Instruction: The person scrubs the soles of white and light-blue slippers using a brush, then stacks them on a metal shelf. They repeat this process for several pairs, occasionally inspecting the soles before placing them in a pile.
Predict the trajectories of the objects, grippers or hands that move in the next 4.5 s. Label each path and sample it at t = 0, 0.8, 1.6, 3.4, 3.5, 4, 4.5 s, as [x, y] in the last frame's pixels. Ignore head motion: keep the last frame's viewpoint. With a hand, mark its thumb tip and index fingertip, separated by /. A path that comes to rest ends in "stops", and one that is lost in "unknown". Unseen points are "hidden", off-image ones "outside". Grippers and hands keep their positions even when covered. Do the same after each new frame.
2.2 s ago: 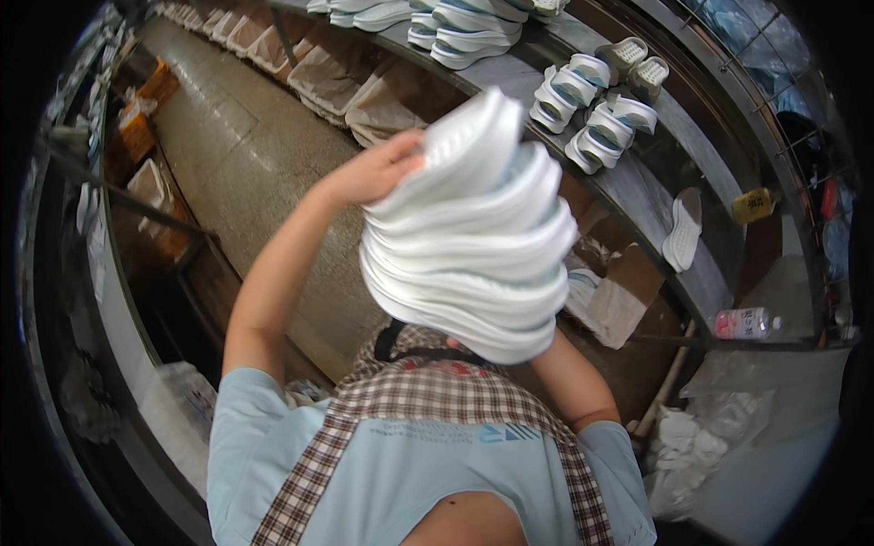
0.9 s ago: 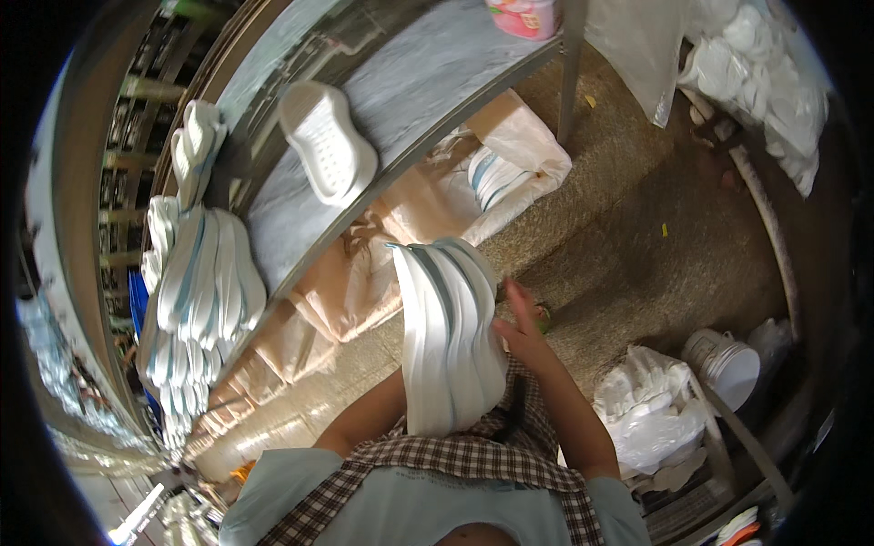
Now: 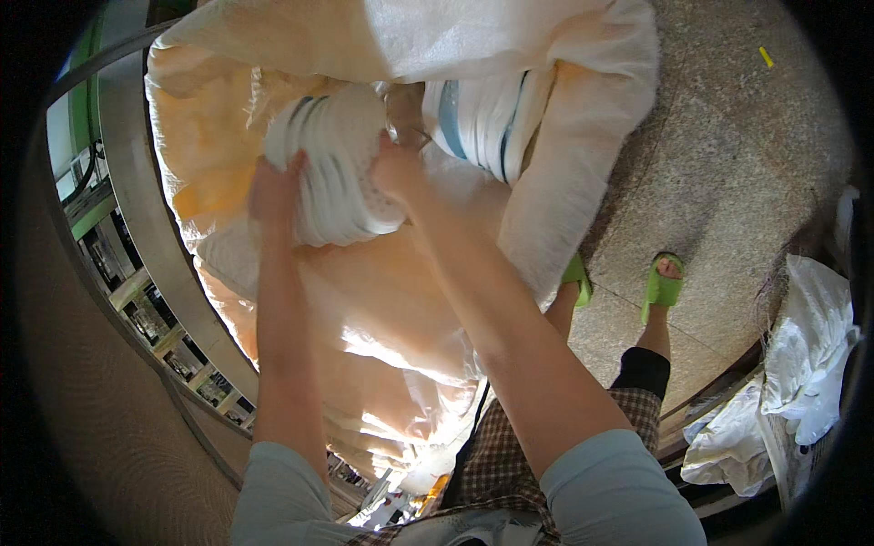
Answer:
stack of white and light-blue soles: [335, 167] [431, 162] [416, 147] hidden hidden hidden hidden
left hand: [310, 152]/[278, 161] [412, 164]/[370, 151] [503, 147]/[459, 112] outside outside outside outside
right hand: [387, 168]/[393, 140] [463, 295]/[454, 271] [472, 286]/[462, 270] [135, 340]/[133, 325] [120, 353]/[119, 338] unknown

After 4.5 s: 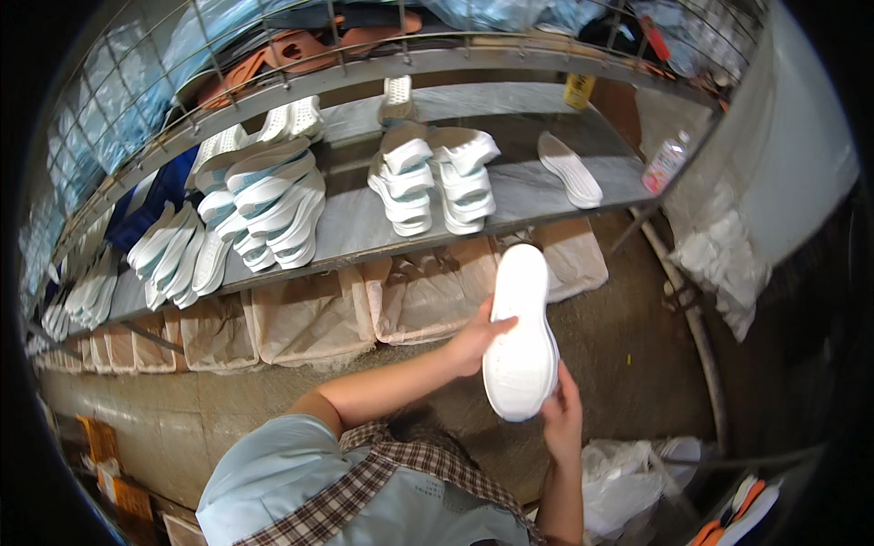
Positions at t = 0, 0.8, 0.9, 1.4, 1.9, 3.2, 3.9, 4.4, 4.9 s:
white sole with light-blue tread: [519, 328] [471, 329] [471, 330] [464, 328] [469, 329] [482, 343] [487, 339] [489, 356] [495, 362]
white sole with light-blue tread: [548, 341] [495, 352] [495, 354] [513, 339] [516, 341] [540, 335] [542, 331] [551, 339] [555, 347]
left hand: [520, 317]/[512, 300] [464, 326]/[490, 333] [465, 323]/[493, 332] [454, 304]/[493, 313] [472, 311]/[501, 305] [470, 333]/[492, 307] [485, 335]/[499, 298] [481, 346]/[499, 298] [480, 349]/[501, 305]
right hand: [546, 394]/[558, 361] [521, 336]/[518, 315] [523, 338]/[519, 318] [528, 353]/[520, 315] [522, 375]/[530, 329] [472, 402]/[527, 349] [478, 396]/[531, 346] [483, 392]/[533, 338] [485, 391]/[531, 340]

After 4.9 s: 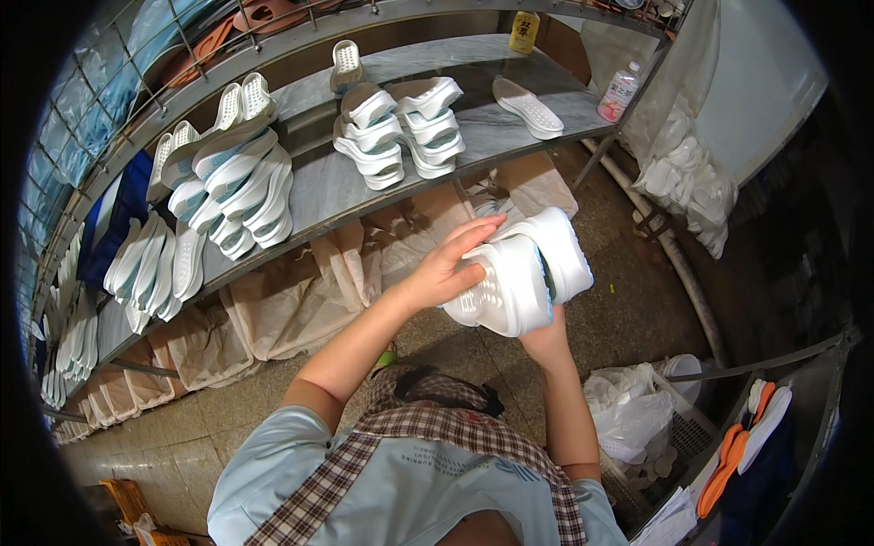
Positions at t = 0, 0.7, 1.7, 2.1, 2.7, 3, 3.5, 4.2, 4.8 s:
white sole with light-blue tread: [500, 285] [500, 292] [516, 219] [518, 214] [521, 213] [517, 216] [518, 224] [511, 222] [498, 230]
white sole with light-blue tread: [554, 259] [551, 269] [553, 279] [557, 277] [565, 278] [574, 257] [579, 246] [567, 235] [548, 240]
left hand: [485, 273]/[497, 225] [490, 270]/[491, 215] [512, 202]/[524, 199] [511, 200]/[525, 197] [515, 196]/[490, 179] [524, 197]/[486, 165] [529, 210]/[490, 160] [518, 216]/[496, 161] [503, 240]/[494, 188]
right hand: [496, 318]/[528, 260] [500, 299]/[522, 259] [590, 250]/[546, 231] [593, 249]/[550, 230] [593, 253]/[554, 227] [592, 267]/[573, 226] [580, 305]/[590, 234] [568, 311]/[582, 246] [538, 336]/[561, 276]

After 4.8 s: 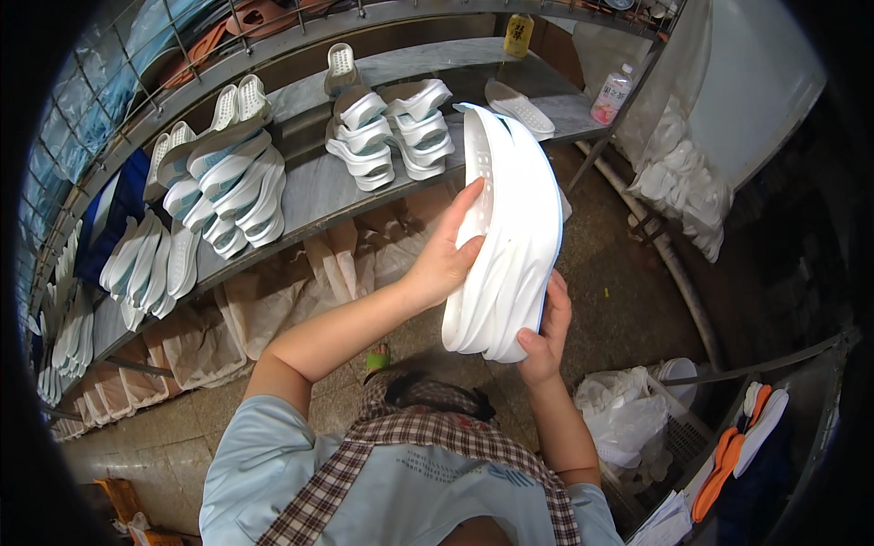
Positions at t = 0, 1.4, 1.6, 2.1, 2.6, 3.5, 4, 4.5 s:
white sole with light-blue tread: [482, 229] [416, 266] [379, 287] [235, 368] [160, 450] [123, 490] [113, 509] hidden
white sole with light-blue tread: [533, 239] [520, 278] [427, 287] [248, 358] [157, 437] [106, 460] [94, 471] hidden
left hand: [487, 240]/[479, 188] [414, 259]/[465, 239] [407, 283]/[447, 262] [254, 352]/[283, 317] [154, 441]/[156, 405] [113, 486]/[109, 468] unknown
right hand: [522, 335]/[545, 275] [543, 366]/[539, 295] [444, 419]/[443, 334] [282, 475]/[260, 419] [197, 498]/[161, 445] [107, 454]/[110, 449] [87, 458]/[97, 465] unknown

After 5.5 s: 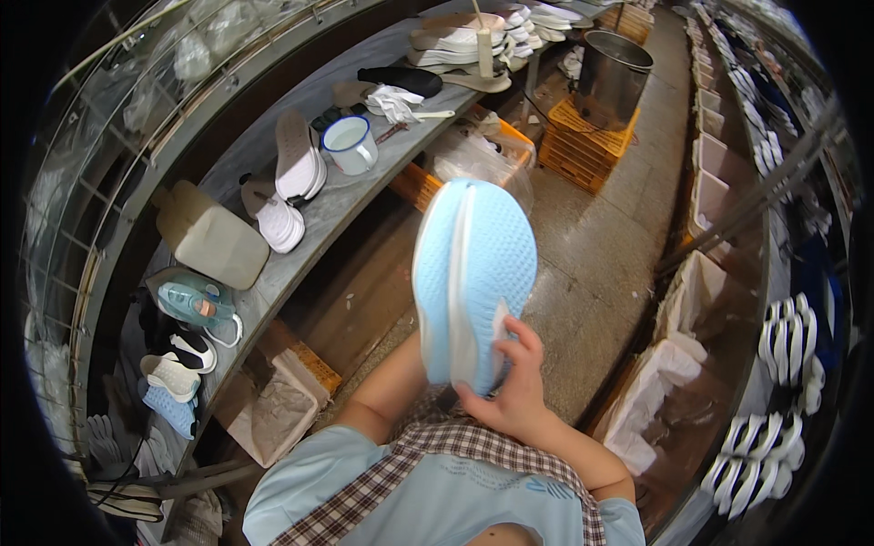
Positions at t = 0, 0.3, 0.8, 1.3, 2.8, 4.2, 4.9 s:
white sole with light-blue tread: [436, 280] [486, 217] [520, 201] [409, 294] [389, 275] [410, 271] [409, 250]
white sole with light-blue tread: [492, 284] [551, 216] [543, 188] [432, 268] [406, 242] [431, 243] [426, 220]
white scrub brush: [429, 115] [429, 115] [429, 115] [420, 119] [388, 209] [427, 223] [369, 182]
left hand: [481, 262]/[518, 258] [512, 209]/[532, 205] [519, 172]/[510, 161] [397, 283]/[404, 265] [364, 262]/[359, 264] [389, 254]/[378, 267] [395, 236]/[369, 252]
right hand: [464, 390]/[503, 336] [551, 308]/[572, 244] [575, 215]/[545, 190] [439, 123]/[435, 118] [406, 179]/[390, 179] [449, 204]/[435, 202] [399, 172]/[383, 165]

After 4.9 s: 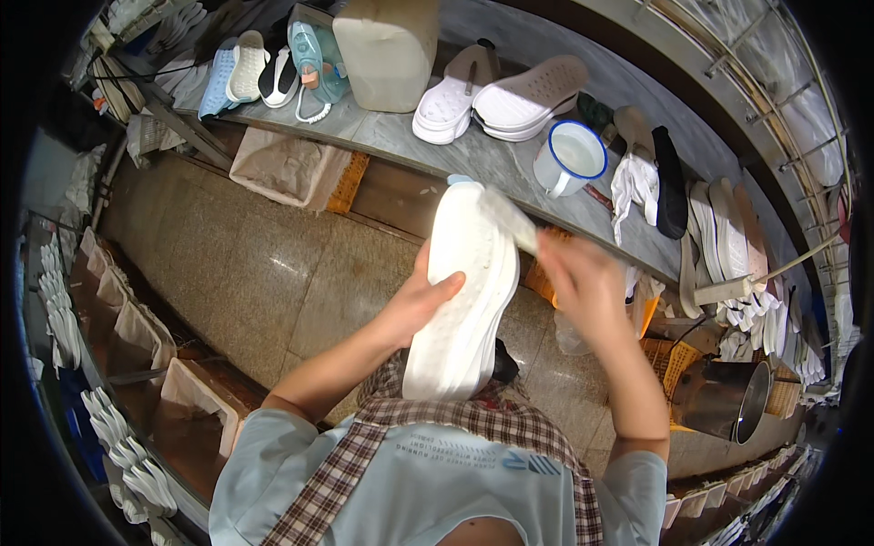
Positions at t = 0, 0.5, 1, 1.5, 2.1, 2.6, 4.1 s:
white sole with light-blue tread: [456, 289] [441, 287] [443, 290] [449, 289] [448, 291] [450, 291] [481, 282]
white sole with light-blue tread: [497, 298] [483, 298] [483, 314] [489, 316] [488, 311] [491, 313] [528, 291]
white scrub brush: [515, 224] [517, 293] [508, 307] [515, 309] [518, 298] [521, 305] [588, 271]
left hand: [462, 273]/[445, 236] [445, 262]/[439, 237] [452, 268]/[440, 243] [459, 269]/[445, 244] [456, 271]/[442, 246] [460, 273]/[446, 246] [489, 269]/[476, 231]
right hand: [539, 260]/[543, 234] [545, 307]/[546, 287] [544, 327]/[544, 308] [553, 328]/[553, 309] [547, 335]/[547, 315] [555, 333]/[556, 313] [607, 299]/[614, 276]

